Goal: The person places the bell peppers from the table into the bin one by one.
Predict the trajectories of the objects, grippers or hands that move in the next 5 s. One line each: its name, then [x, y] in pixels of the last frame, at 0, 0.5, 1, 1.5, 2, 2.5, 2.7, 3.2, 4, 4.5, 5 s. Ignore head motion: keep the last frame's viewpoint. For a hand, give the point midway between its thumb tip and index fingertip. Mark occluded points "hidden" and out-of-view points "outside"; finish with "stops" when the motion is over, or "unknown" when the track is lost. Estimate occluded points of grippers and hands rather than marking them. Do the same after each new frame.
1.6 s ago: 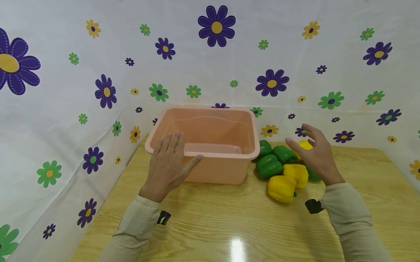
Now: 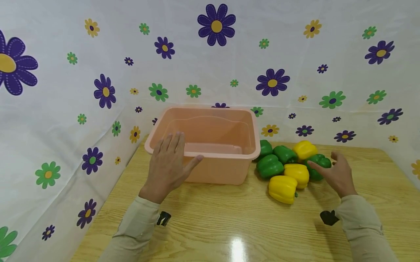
green bell pepper: [318, 167] [317, 166] [318, 166] [318, 166] [318, 167] [319, 165] [320, 165] [322, 160] [314, 147] [302, 138] [287, 130]
right hand: [308, 155] [307, 159] [306, 162] [306, 164] [306, 165] [306, 163] [307, 163] [309, 157] [302, 143] [292, 135] [277, 129]

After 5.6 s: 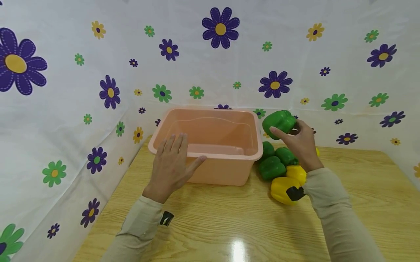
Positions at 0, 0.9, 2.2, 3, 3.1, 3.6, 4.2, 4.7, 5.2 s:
green bell pepper: [279, 124] [266, 118] [257, 120] [254, 122] [254, 122] [253, 122] [218, 151] [218, 151] hidden
right hand: [268, 124] [256, 118] [248, 120] [246, 122] [246, 122] [245, 122] [248, 120] [261, 118] [279, 118]

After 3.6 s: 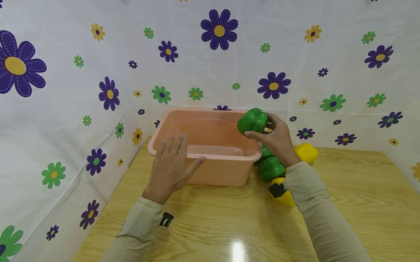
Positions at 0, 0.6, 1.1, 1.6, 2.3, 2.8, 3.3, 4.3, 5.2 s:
green bell pepper: [252, 122] [217, 152] [217, 152] hidden hidden hidden hidden hidden hidden
right hand: [244, 123] [247, 120] [260, 118] [278, 119] [295, 128] [299, 135] [298, 141] [295, 149] [297, 149]

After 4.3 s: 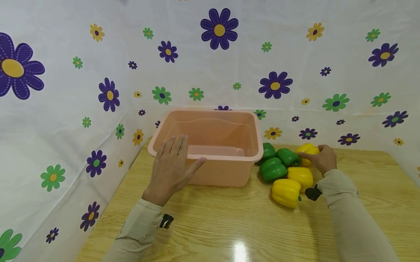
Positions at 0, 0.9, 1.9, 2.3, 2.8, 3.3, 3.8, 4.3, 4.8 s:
yellow bell pepper: [308, 154] [309, 155] [312, 155] [312, 155] [312, 156] [313, 156] [316, 153] [314, 145] [311, 136]
right hand: [298, 149] [299, 149] [299, 154] [298, 156] [299, 157] [300, 157] [304, 152] [303, 144] [298, 136]

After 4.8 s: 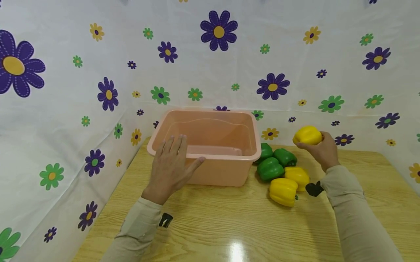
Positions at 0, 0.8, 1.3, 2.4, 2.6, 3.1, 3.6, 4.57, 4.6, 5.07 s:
yellow bell pepper: [308, 136] [300, 127] [297, 125] [289, 122] [285, 121] [278, 118] [271, 117] [262, 116] stops
right hand: [295, 136] [288, 127] [285, 126] [277, 122] [273, 121] [267, 120] [261, 119] [252, 118] stops

